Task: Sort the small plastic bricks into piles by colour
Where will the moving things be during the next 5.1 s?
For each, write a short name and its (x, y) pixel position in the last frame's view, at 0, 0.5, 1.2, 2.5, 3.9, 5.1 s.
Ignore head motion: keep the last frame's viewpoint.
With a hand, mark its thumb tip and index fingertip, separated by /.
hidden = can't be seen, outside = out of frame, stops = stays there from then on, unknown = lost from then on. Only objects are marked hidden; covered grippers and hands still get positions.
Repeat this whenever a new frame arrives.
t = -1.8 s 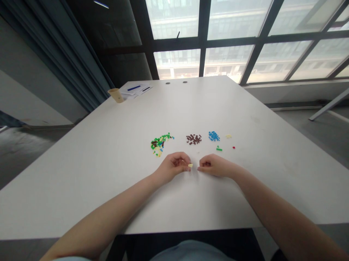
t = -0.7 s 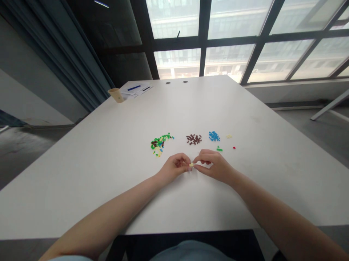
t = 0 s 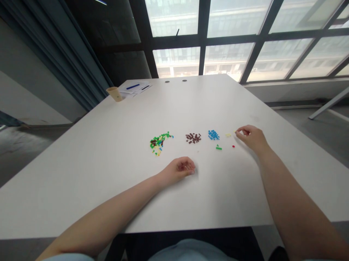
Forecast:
small blue brick: (161, 149) (161, 149) (161, 149) (184, 154) (189, 163) hidden
left hand: (197, 173)/(193, 170) (196, 178)/(195, 179) (162, 143)/(166, 143) (184, 155)/(182, 155) (188, 162)/(187, 163) (169, 142)/(170, 143)
right hand: (236, 133)/(237, 133) (233, 137)/(233, 137) (201, 160)/(211, 162) (202, 159)/(212, 162) (192, 163)/(190, 164) (205, 150)/(213, 155)

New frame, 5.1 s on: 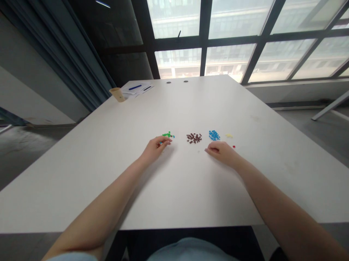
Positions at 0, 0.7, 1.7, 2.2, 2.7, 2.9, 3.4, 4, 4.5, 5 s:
pale yellow brick: hidden hidden (187, 163) (188, 164) (198, 149) (227, 135) (230, 136) hidden hidden hidden
left hand: (170, 142)/(171, 142) (167, 149)/(168, 150) (186, 163)/(187, 163) (186, 163)/(187, 164) (191, 166)/(194, 165) (191, 164)/(194, 164) (190, 164)/(194, 164) (191, 159)/(193, 162) (159, 157)/(159, 151) (160, 150)/(162, 150)
right hand: (206, 150)/(214, 155) (199, 160)/(208, 164) (198, 163)/(207, 167) (195, 163)/(191, 160) (202, 151)/(198, 150) (229, 136)/(227, 135) (235, 137)/(231, 135) (237, 139)/(232, 138) (226, 142)/(221, 144) (225, 143)/(220, 145)

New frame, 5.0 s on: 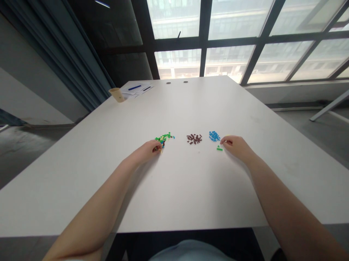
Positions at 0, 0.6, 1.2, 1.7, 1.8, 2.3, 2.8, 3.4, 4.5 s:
long pale yellow brick: hidden hidden (185, 155) (190, 159) (191, 159) (192, 159) (205, 147) (231, 139) hidden
left hand: (160, 151)/(162, 151) (159, 148)/(163, 147) (187, 156)/(181, 151) (192, 160)/(186, 154) (191, 160)/(186, 153) (191, 162)/(187, 153) (193, 163)/(190, 158) (195, 176)/(196, 178) (166, 152)/(166, 153)
right hand: (226, 144)/(220, 146) (225, 144)/(220, 146) (213, 158)/(206, 160) (201, 177)/(203, 180) (201, 177)/(204, 180) (196, 161)/(194, 159) (207, 149)/(205, 149) (233, 141)/(233, 141) (202, 160)/(209, 165)

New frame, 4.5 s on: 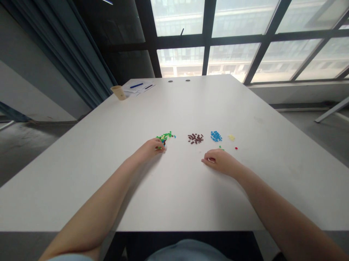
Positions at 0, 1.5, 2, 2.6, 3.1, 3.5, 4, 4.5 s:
pale yellow brick: hidden (190, 166) (216, 150) (236, 137) (236, 139) hidden hidden hidden
left hand: (166, 151)/(166, 152) (191, 167)/(190, 166) (192, 169)/(189, 171) (194, 171)/(196, 168) (193, 168)/(195, 167) (175, 152)/(180, 151) (161, 149)/(163, 151) (167, 144)/(169, 145)
right hand: (203, 160)/(210, 165) (200, 162)/(200, 163) (193, 171)/(189, 171) (238, 140)/(238, 138) (237, 139)/(239, 141) (201, 167)/(209, 170) (200, 170)/(207, 173) (200, 170)/(207, 174)

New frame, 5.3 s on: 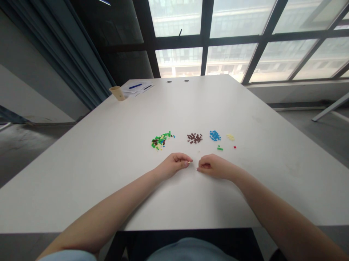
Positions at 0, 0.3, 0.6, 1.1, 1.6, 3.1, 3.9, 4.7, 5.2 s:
pale yellow brick: (189, 162) (189, 164) (189, 165) (191, 167) (202, 149) hidden hidden hidden hidden
tiny orange brick: hidden hidden hidden hidden hidden hidden (182, 156) (194, 154) (201, 154)
left hand: (190, 164)/(191, 163) (190, 167)/(190, 165) (189, 167)/(190, 166) (192, 169)/(193, 169) (192, 167)/(195, 161) (162, 150)/(162, 149) (183, 156)/(183, 155) (192, 165)/(191, 166) (191, 162)/(192, 160)
right hand: (199, 170)/(206, 173) (199, 170)/(206, 174) (199, 169)/(203, 172) (193, 168)/(191, 169) (205, 149)/(202, 151) (202, 158)/(214, 161) (199, 164)/(211, 167) (194, 166)/(191, 166) (202, 154)/(200, 155)

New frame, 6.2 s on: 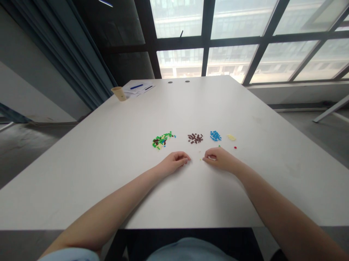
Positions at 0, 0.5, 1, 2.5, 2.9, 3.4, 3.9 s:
small blue brick: hidden hidden hidden (192, 161) (192, 161) (207, 145) (222, 140)
left hand: (190, 160)/(191, 162) (164, 145)/(167, 146) (175, 146)/(174, 147) (192, 164)/(190, 161) stops
right hand: (204, 159)/(209, 162) (205, 163)/(214, 163) (204, 163)/(214, 163) (197, 162)/(195, 160) (196, 162)/(194, 163) (210, 146)/(208, 147) (223, 141)/(222, 141)

